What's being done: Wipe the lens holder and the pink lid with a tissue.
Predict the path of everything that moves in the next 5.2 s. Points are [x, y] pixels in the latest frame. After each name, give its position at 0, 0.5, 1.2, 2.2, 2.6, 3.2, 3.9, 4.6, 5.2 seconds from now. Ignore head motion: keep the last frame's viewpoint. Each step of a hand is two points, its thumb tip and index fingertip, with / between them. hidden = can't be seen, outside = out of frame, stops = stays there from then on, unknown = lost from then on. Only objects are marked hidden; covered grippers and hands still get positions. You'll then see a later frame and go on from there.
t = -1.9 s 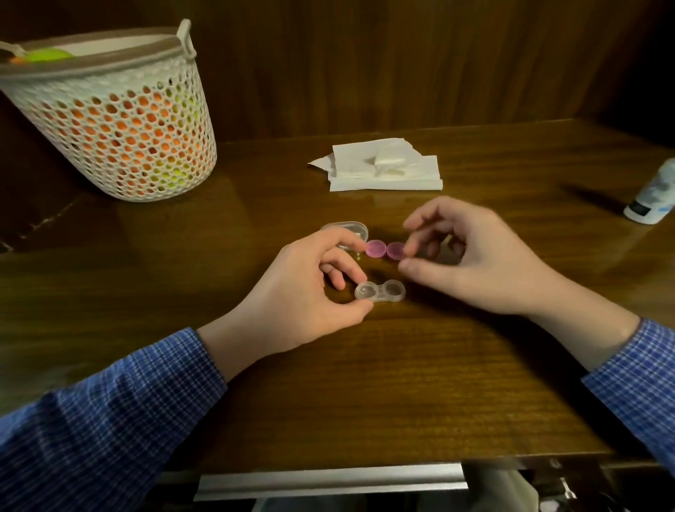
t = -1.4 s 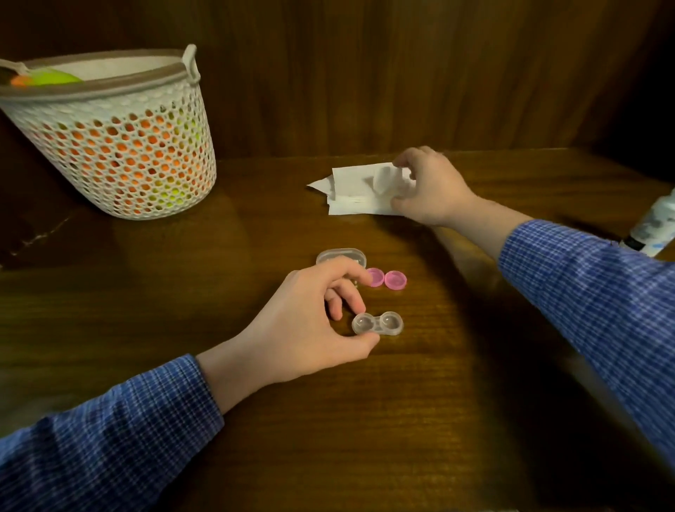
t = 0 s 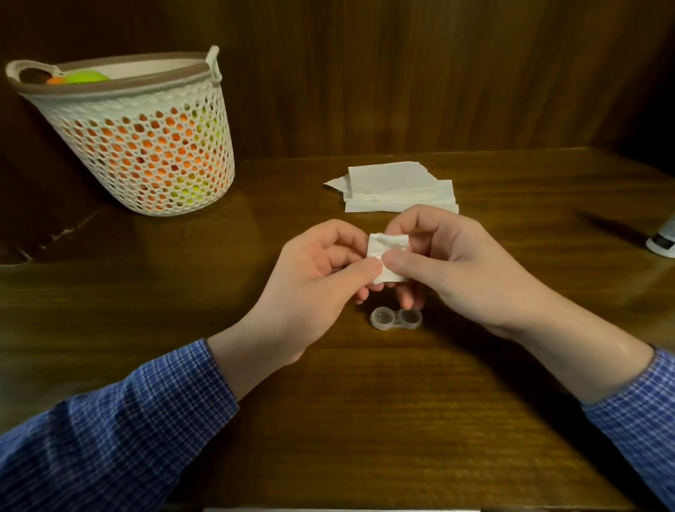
small folded white tissue: [388, 257] [379, 262] [410, 260] [414, 304] [415, 299] [414, 282] [412, 281] [400, 273] [396, 290]
clear double-well lens holder: [397, 318] [397, 318] [397, 318] [392, 307] [392, 304] [389, 282] [386, 283] [378, 271] [382, 283]
left hand: [373, 265]/[377, 252] [375, 271]/[382, 250] [395, 281]/[398, 258] [391, 320]/[403, 301] [391, 314]/[401, 298] [393, 297]/[406, 286] [390, 293]/[411, 291] [383, 289]/[388, 263] [394, 308]/[399, 296]
right hand: [386, 256]/[380, 248] [390, 255]/[378, 257] [411, 268]/[400, 262] [393, 307]/[401, 311] [391, 304]/[401, 309] [398, 287]/[399, 278] [408, 289]/[395, 277] [403, 271]/[395, 279] [397, 298]/[393, 302]

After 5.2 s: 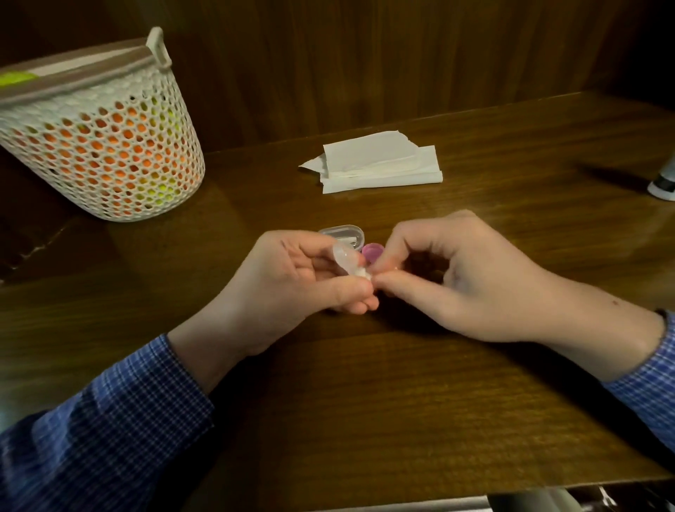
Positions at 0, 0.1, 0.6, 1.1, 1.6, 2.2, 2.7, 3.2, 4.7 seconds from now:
small folded white tissue: [366, 273] [368, 273] [364, 269] [401, 227] [383, 256] [394, 222] [376, 237] [388, 237] [368, 256]
clear double-well lens holder: [355, 266] [360, 270] [356, 262] [339, 241] [353, 256] [350, 250] [366, 256] [362, 258] [360, 255]
left hand: [372, 292]/[377, 278] [372, 290]/[375, 264] [367, 285]/[370, 267] [352, 256]/[366, 240] [364, 271]/[376, 266] [360, 258]/[379, 256] [368, 251]/[392, 260] [365, 246]/[399, 259] [370, 270]/[376, 238]
right hand: [373, 281]/[371, 286] [374, 273]/[378, 282] [371, 275]/[376, 281] [397, 222]/[394, 234] [372, 264]/[364, 265] [393, 214]/[382, 229] [386, 224]/[377, 233] [375, 248]/[371, 243] [370, 258]/[367, 262]

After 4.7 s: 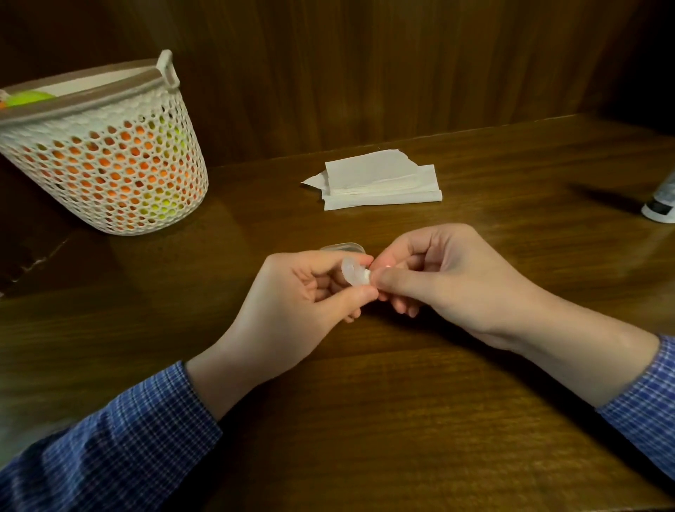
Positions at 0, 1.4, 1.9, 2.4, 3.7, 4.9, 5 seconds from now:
small folded white tissue: [369, 276] [380, 274] [381, 279] [375, 268] [414, 243] [404, 267] [404, 267]
clear double-well lens holder: [362, 276] [361, 272] [352, 270] [360, 266] [332, 304] stops
left hand: [372, 289]/[378, 258] [368, 290]/[375, 282] [364, 284]/[376, 301] [368, 286]/[376, 266] [352, 307]/[363, 280] [338, 311]/[342, 291] [341, 308]/[341, 275]
right hand: [371, 278]/[369, 281] [377, 282]/[366, 285] [374, 286]/[361, 282] [376, 273]/[367, 278] [410, 245]/[385, 226] [389, 268]/[392, 270] [389, 268]/[393, 271]

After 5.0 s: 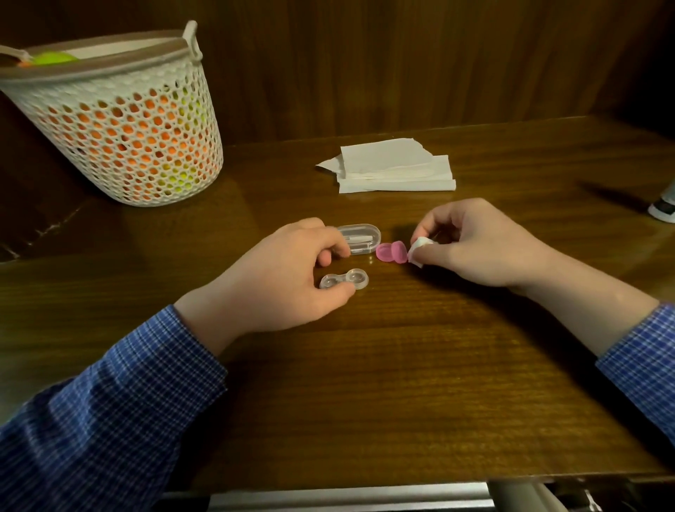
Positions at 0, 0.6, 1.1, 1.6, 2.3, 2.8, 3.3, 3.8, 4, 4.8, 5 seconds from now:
small folded white tissue: [419, 249] [413, 252] [417, 247] [423, 225] [421, 217] [422, 223] [436, 206] [426, 219] [422, 222] [419, 229] [424, 233]
round pink lid: [400, 252] [385, 258] [394, 258] [404, 229] [405, 222] [404, 228] [420, 219] [404, 224] [404, 222] [400, 234] [403, 233]
left hand: [358, 284]/[358, 254] [403, 255]/[399, 241] [408, 265]/[412, 214] [412, 239]/[394, 181] [410, 239]/[394, 191] [408, 239]/[397, 204] [418, 252]/[419, 207] [399, 241]/[413, 222] [401, 236]/[419, 225] [399, 251]/[408, 234] [397, 239]/[418, 240]
right hand: [405, 250]/[408, 253] [399, 254]/[403, 255] [400, 250]/[402, 252] [420, 231]/[407, 229] [414, 225]/[411, 217] [413, 225]/[411, 219] [413, 212]/[424, 210] [405, 219]/[414, 215] [414, 218]/[421, 217] [405, 235]/[401, 230] [410, 231]/[406, 218]

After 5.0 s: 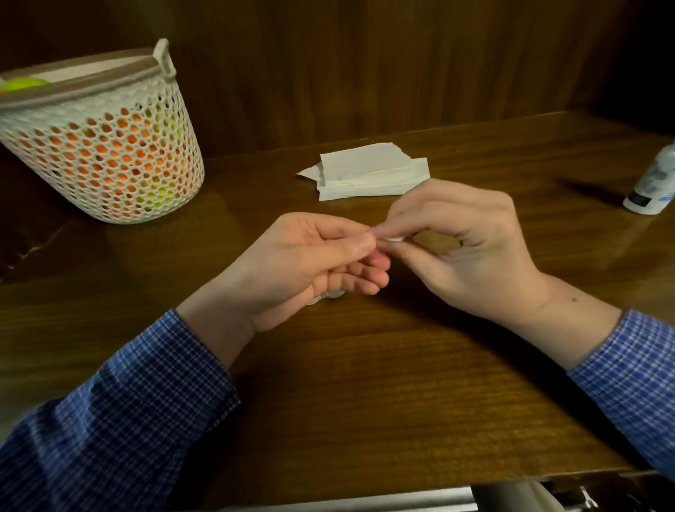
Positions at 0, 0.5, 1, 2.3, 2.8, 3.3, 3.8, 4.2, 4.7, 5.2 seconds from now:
small folded white tissue: [393, 239] [400, 250] [409, 243] [397, 237] [412, 208] [404, 170] [376, 209] [374, 218] [385, 249] [389, 205]
round pink lid: [374, 240] [381, 237] [371, 227] hidden [397, 269] stops
round pink lid: hidden hidden hidden [363, 255] [355, 210] [351, 208] [356, 226] [356, 232] [365, 239] [371, 220]
left hand: [366, 246]/[389, 246] [381, 246]/[384, 218] [377, 242]/[371, 212] [324, 213]/[324, 191] [358, 206]/[384, 215] [347, 215]/[372, 201] [351, 223]/[375, 220] [356, 222]/[376, 231] [367, 241]/[372, 219] [359, 218]/[373, 218]
right hand: [379, 237]/[375, 224] [380, 243]/[362, 247] [386, 234]/[375, 241] [347, 258]/[366, 253] [352, 213]/[354, 198] [395, 183]/[379, 173] [362, 215]/[367, 207] [358, 222]/[360, 213] [360, 249]/[348, 251] [367, 213]/[376, 206]

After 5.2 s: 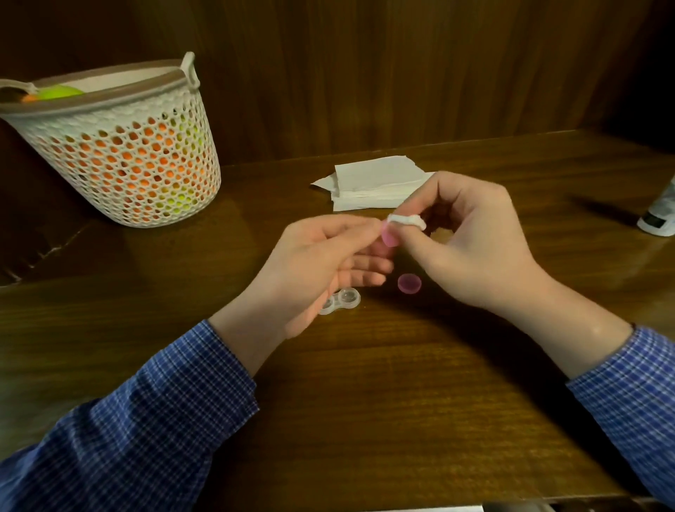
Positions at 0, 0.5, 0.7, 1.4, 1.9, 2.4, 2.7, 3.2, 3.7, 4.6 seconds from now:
small folded white tissue: [407, 221] [399, 227] [401, 236] [401, 228] [443, 189] [447, 190] [444, 191] [404, 218] [362, 290] [350, 320]
clear double-well lens holder: [339, 301] [339, 301] [339, 301] [339, 301] [339, 301] [339, 301] [339, 301] [339, 301] [336, 300] [328, 318]
round pink lid: [390, 235] [382, 238] [385, 250] [387, 247] [379, 222] [406, 261] [407, 264] [400, 266] hidden hidden
left hand: [378, 232]/[390, 232] [380, 255]/[384, 224] [385, 254]/[390, 229] [378, 243]/[398, 238] [381, 231]/[381, 202] [407, 260]/[415, 243] [411, 259]/[414, 253] [338, 302]/[331, 266] [336, 306]/[342, 289] [319, 315]/[341, 271]
right hand: [386, 227]/[395, 221] [377, 231]/[388, 233] [376, 257]/[377, 255] [386, 232]/[388, 222] [424, 193]/[436, 185] [439, 184]/[450, 179] [437, 186]/[448, 181] [395, 223]/[398, 213] [352, 294]/[351, 288] [340, 332]/[335, 319]

